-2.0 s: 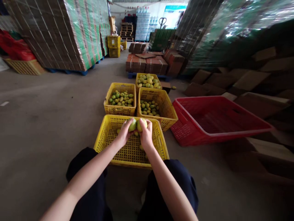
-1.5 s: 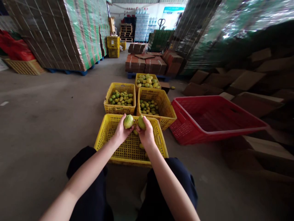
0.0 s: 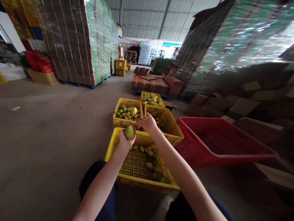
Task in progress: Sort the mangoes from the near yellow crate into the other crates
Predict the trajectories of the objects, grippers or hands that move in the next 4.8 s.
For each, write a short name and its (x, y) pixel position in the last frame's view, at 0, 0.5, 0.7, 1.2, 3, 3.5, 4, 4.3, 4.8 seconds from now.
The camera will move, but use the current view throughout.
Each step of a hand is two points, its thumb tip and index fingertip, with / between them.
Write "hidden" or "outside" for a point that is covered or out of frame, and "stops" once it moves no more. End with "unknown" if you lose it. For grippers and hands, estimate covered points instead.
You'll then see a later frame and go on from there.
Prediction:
pale green mango: (130, 133) (125, 140) (122, 161) (164, 129) hidden hidden hidden hidden hidden
large rough green mango: (165, 180) (165, 180) (165, 180) (165, 180) (165, 180) (165, 180) (147, 154) (137, 140) (139, 142)
left hand: (126, 128)/(128, 124) (122, 136)/(126, 133) (122, 156)/(125, 155) (161, 123)/(161, 123) unknown
right hand: (144, 116)/(140, 116) (159, 149)/(157, 148) (155, 154)/(155, 154) (166, 178)/(165, 179) (158, 168)/(153, 167) (159, 183)/(156, 178) (164, 150)/(164, 145) (163, 138)/(163, 139) (164, 144)/(163, 142)

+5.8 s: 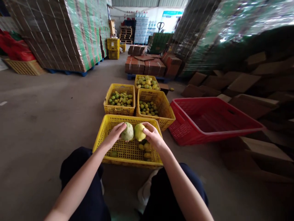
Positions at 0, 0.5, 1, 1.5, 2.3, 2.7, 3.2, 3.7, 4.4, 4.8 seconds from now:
large rough green mango: (127, 131) (126, 131) (128, 127) (128, 122) (125, 126) (120, 122) (125, 125) (126, 125) (123, 124) (127, 126)
yellow mango: (140, 132) (138, 132) (142, 125) (141, 121) (136, 127) (135, 124) (134, 127) (136, 128) (143, 126) (142, 125)
left hand: (128, 124)/(131, 127) (125, 120)/(130, 130) (132, 134)/(127, 121) (128, 125)/(124, 120) (123, 119)/(126, 121) (117, 114)/(122, 118) (122, 119)/(125, 123) (126, 119)/(128, 124) (120, 118)/(125, 121) (125, 120)/(128, 126)
right hand: (141, 128)/(140, 126) (137, 123)/(136, 129) (138, 131)/(145, 120) (141, 125)/(144, 118) (136, 127)/(136, 124) (139, 123)/(137, 123) (134, 125)/(133, 125) (141, 122)/(139, 126) (145, 121)/(145, 122) unknown

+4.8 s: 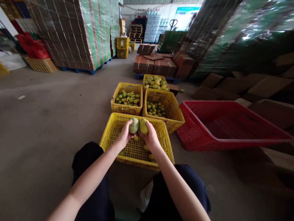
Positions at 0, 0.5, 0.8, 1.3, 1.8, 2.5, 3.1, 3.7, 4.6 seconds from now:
large rough green mango: (134, 126) (131, 122) (134, 124) (132, 122) (129, 118) (128, 118) (129, 113) (132, 117) (127, 126)
yellow mango: (150, 126) (149, 125) (146, 126) (143, 125) (139, 121) (143, 121) (143, 120) (144, 118) (126, 117)
left hand: (133, 119)/(136, 125) (128, 116)/(133, 117) (132, 115)/(136, 121) (130, 113)/(134, 118) (124, 110)/(130, 113) (125, 111)/(129, 116) (133, 115)/(127, 107) (137, 124)/(132, 111) (124, 114)/(128, 116)

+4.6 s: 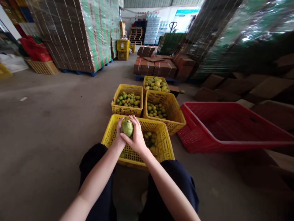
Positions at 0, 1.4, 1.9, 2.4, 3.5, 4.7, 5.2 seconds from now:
large rough green mango: (127, 128) (143, 129) (156, 129) (169, 130) (162, 105) hidden hidden
yellow mango: (127, 119) (134, 128) (134, 126) (135, 126) hidden hidden hidden
round yellow mango: hidden hidden hidden hidden hidden (153, 134) (161, 128)
left hand: (124, 116)/(129, 118) (134, 117)/(132, 123) (132, 116)/(137, 122) (136, 119)/(138, 122) (130, 149)/(128, 146) unknown
right hand: (120, 134)/(126, 119) (143, 118)/(143, 123) unknown

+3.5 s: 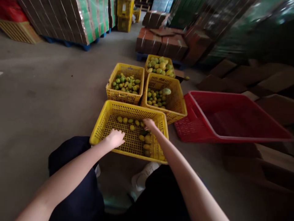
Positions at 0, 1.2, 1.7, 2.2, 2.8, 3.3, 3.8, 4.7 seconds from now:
round yellow mango: hidden (152, 128) (163, 121) (149, 123) (148, 120) (144, 124) (143, 122) (127, 116)
round green mango: hidden hidden hidden (138, 120) (133, 112) (132, 122) (131, 119) (125, 127)
right hand: (146, 114)/(144, 118) (151, 123)/(149, 120) (161, 116)/(158, 114) (150, 119)/(145, 116) (145, 121)/(149, 114) (149, 114)/(146, 123) (146, 114)/(143, 117) (119, 131)/(124, 117)

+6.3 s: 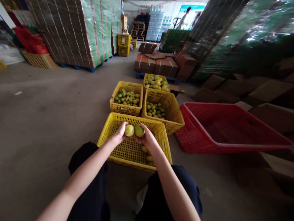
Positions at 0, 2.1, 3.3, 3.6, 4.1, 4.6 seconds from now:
round yellow mango: (129, 130) (131, 127) stops
left hand: (128, 122)/(130, 126) (131, 117)/(132, 126) (134, 116)/(134, 125) (133, 117)/(133, 124) (131, 116)/(132, 124) (134, 118)/(134, 126)
right hand: (139, 123)/(137, 127) (143, 124)/(144, 126) (145, 121)/(142, 124) (147, 122)/(143, 125) (151, 121)/(143, 126) (145, 121)/(143, 126)

